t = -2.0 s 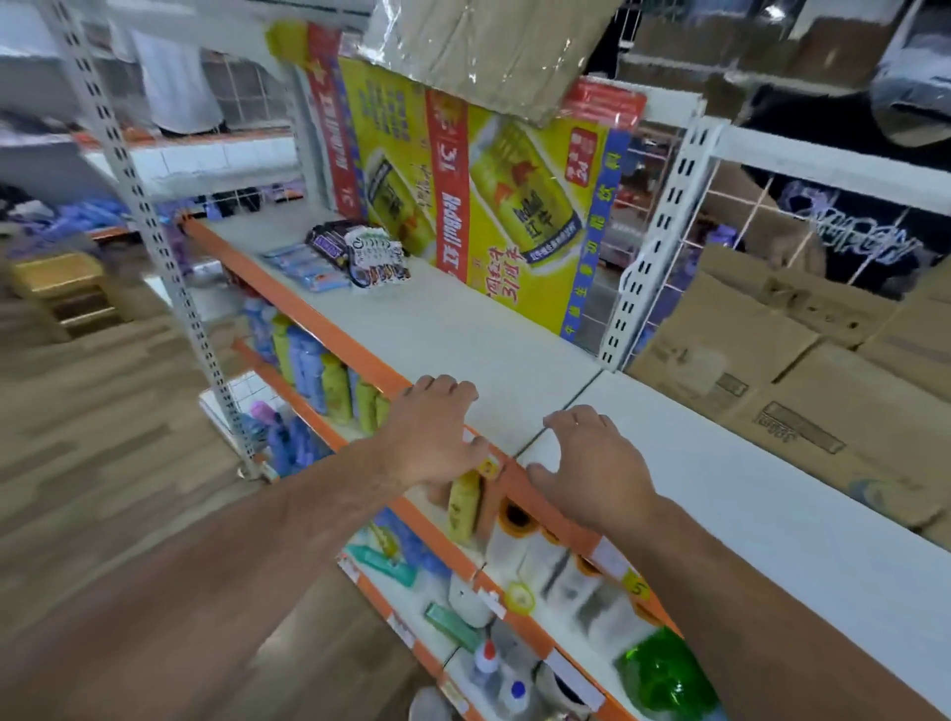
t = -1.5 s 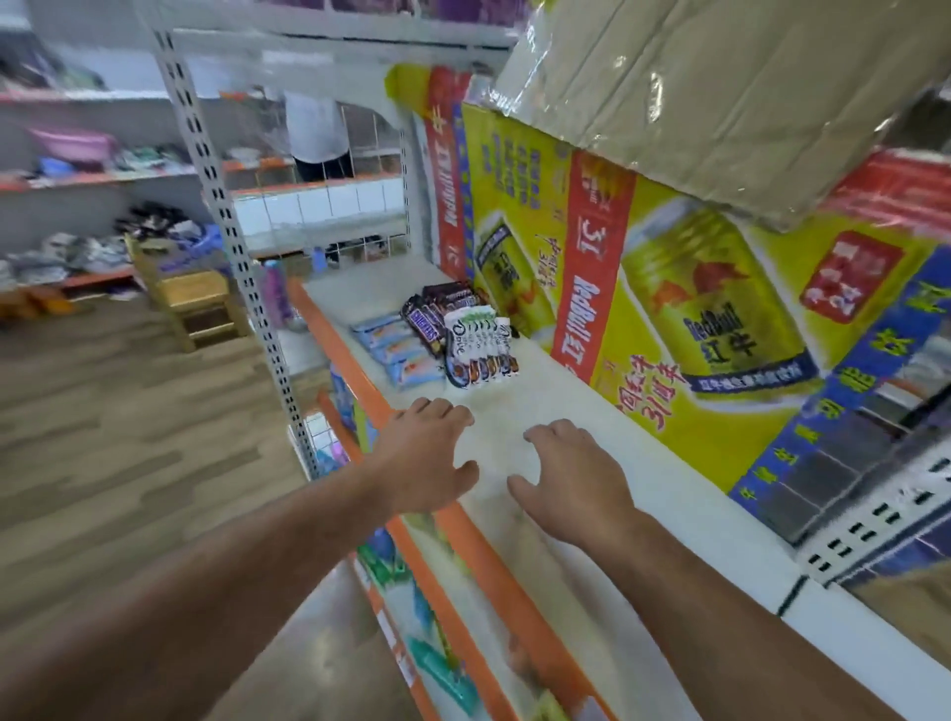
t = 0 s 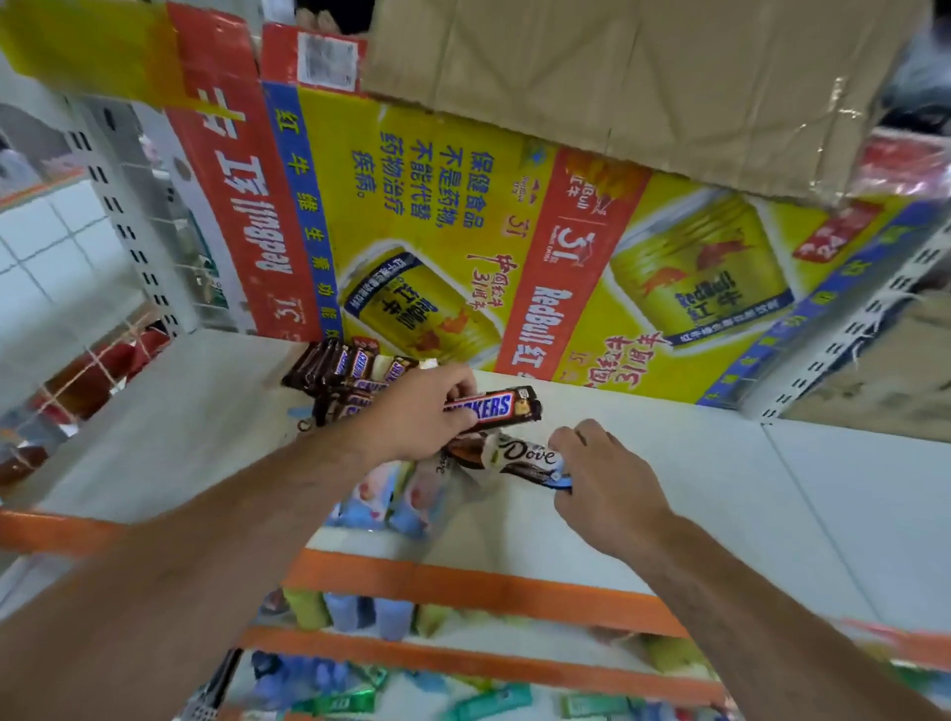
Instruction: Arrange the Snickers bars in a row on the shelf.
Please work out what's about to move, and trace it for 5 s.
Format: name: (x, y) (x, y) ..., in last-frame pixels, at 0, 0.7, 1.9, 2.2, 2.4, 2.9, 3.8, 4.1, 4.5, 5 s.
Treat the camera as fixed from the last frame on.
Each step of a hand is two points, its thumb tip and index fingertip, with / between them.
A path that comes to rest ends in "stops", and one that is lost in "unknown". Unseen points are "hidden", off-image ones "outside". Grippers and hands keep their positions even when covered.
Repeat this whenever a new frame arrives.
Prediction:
Snickers bar: (487, 407) outside outside outside outside outside outside stops
white and blue Dove bar: (528, 459) outside outside outside outside outside outside outside outside outside
left hand: (476, 415)/(475, 403) (882, 560)/(903, 527) outside outside outside outside outside outside outside outside
right hand: (565, 484)/(552, 443) outside outside outside outside outside outside outside outside outside

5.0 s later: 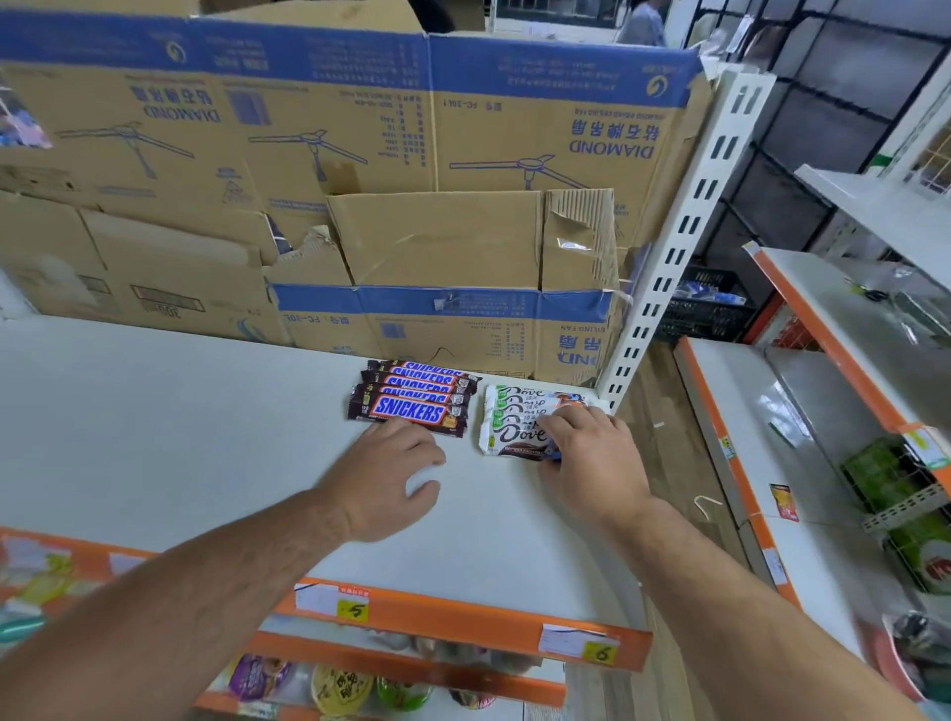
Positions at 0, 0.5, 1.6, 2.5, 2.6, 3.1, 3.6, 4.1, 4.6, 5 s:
left hand: (435, 481)/(441, 462) (280, 489)/(293, 435) outside outside outside outside outside outside outside outside
right hand: (550, 472)/(545, 435) (345, 501)/(355, 442) outside outside outside outside outside outside outside outside

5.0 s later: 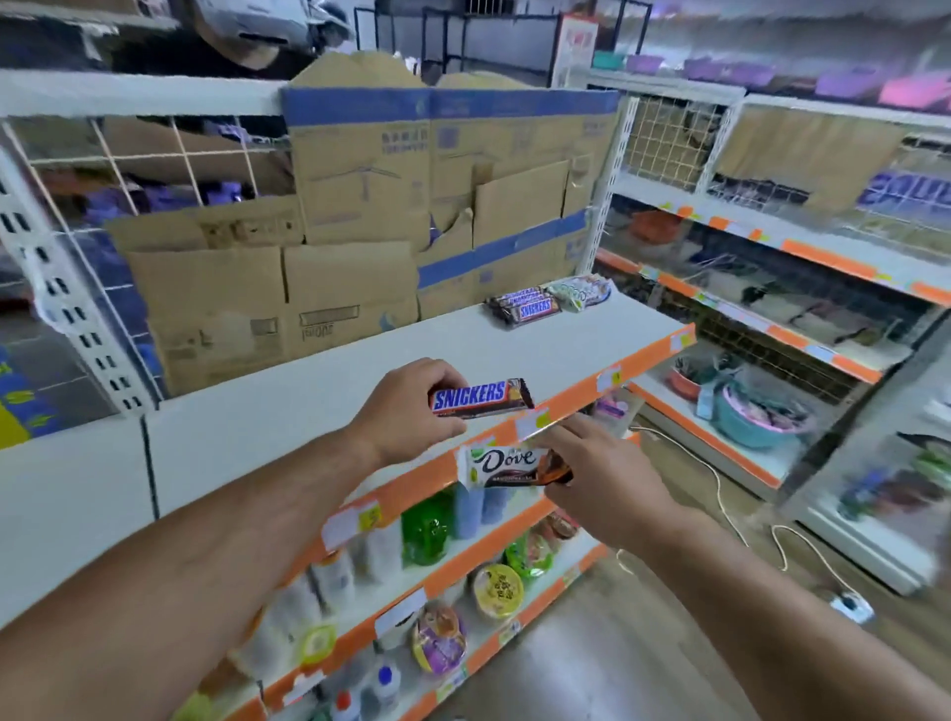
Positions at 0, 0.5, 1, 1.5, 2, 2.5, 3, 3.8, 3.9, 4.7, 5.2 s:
Snickers bar: (475, 397) (533, 332) (542, 315) stops
white and brown Dove bar: (514, 465) (556, 374) (586, 341) (596, 333) (594, 316) (592, 312) (586, 308) (593, 305) stops
left hand: (462, 431)/(465, 396) (526, 351)/(524, 328) (543, 326)/(539, 308) (540, 318)/(535, 307) (576, 325)/(571, 326) (575, 325)/(572, 327) (574, 328)/(572, 327) (535, 357)/(496, 338) (511, 372)/(472, 347) (44, 675)/outside outside
right hand: (551, 480)/(529, 439) (587, 376)/(571, 353) (616, 335)/(597, 318) (627, 324)/(607, 312) (620, 317)/(607, 301) (612, 308)/(597, 291) (606, 303)/(594, 295) (563, 349)/(532, 320) (543, 360)/(510, 329) (143, 615)/(75, 553) outside

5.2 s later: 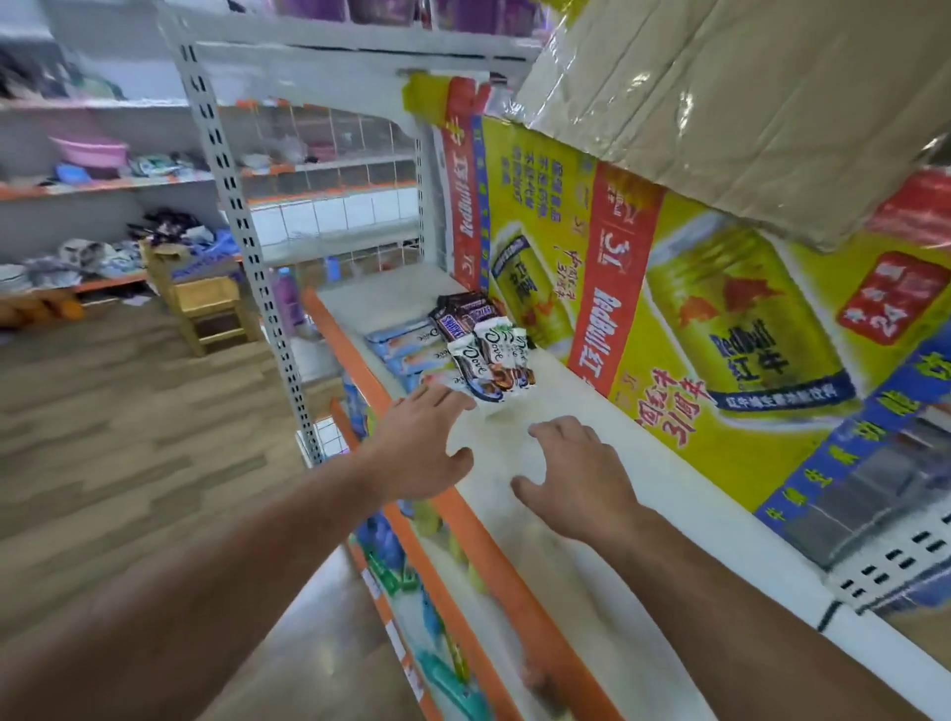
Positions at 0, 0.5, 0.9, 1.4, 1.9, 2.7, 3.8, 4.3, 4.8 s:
Snickers bar: (450, 327) (439, 314) (439, 322) (435, 312) (470, 370) outside hidden hidden hidden
white and blue Dove bar: (474, 369) (456, 349) (442, 344) (433, 353) (455, 428) outside hidden hidden hidden
left hand: (471, 446)/(475, 396) (427, 350)/(443, 331) (435, 343)/(455, 325) (442, 324)/(451, 319) (461, 397)/(491, 371) outside unknown
right hand: (510, 473)/(530, 424) (456, 385)/(484, 368) (457, 388)/(484, 371) (456, 399)/(477, 385) (494, 488)/(512, 459) outside unknown

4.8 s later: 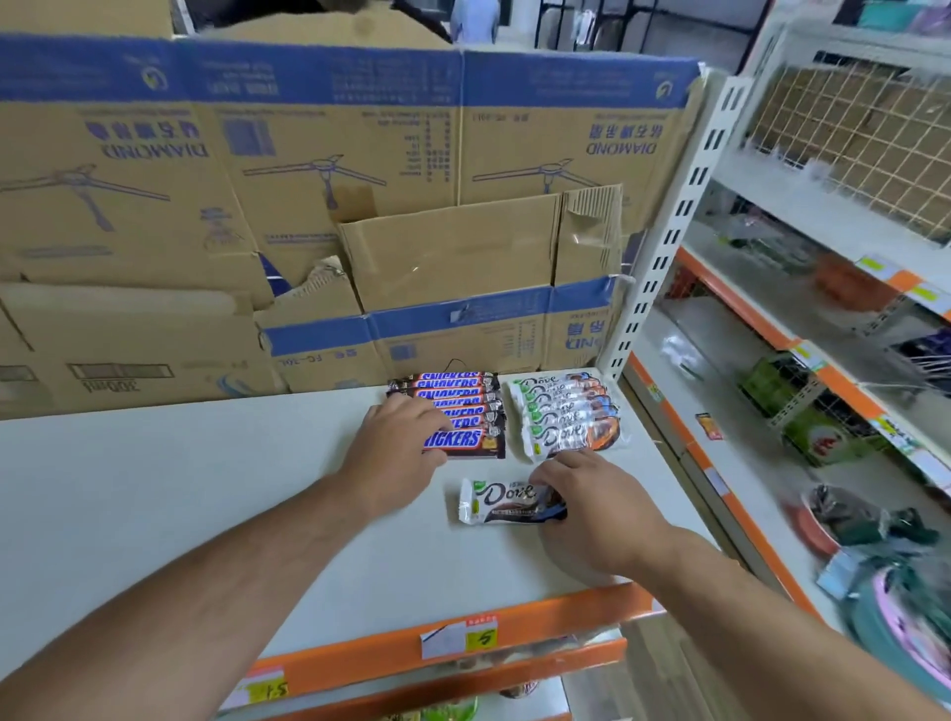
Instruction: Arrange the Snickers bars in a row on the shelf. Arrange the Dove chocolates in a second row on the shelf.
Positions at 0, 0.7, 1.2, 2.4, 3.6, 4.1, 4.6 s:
white and blue Dove bar: (511, 501) (564, 460) (562, 449) (569, 441) stops
left hand: (442, 453)/(447, 427) (453, 465)/(459, 436) (516, 514)/(507, 479) (302, 583)/(279, 513) outside outside outside
right hand: (553, 523)/(534, 495) (605, 482)/(586, 457) (596, 472)/(589, 453) (376, 574)/(372, 503) outside outside outside

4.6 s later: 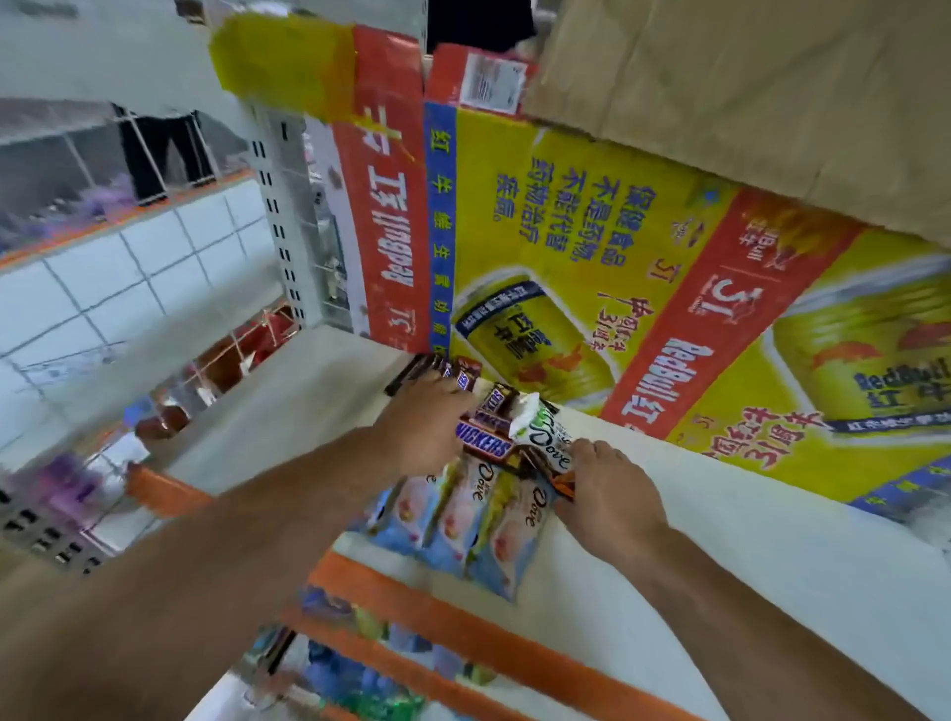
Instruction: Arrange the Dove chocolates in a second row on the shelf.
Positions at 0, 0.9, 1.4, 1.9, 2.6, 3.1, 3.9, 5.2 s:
Snickers bar: (480, 439) (579, 482) outside outside outside outside outside outside
white and brown Dove bar: (545, 447) (643, 527) outside outside outside outside outside outside
left hand: (457, 442)/(470, 412) (560, 476)/(582, 462) outside outside outside outside outside outside
right hand: (549, 492)/(569, 448) (668, 574)/(657, 521) outside outside outside outside outside outside

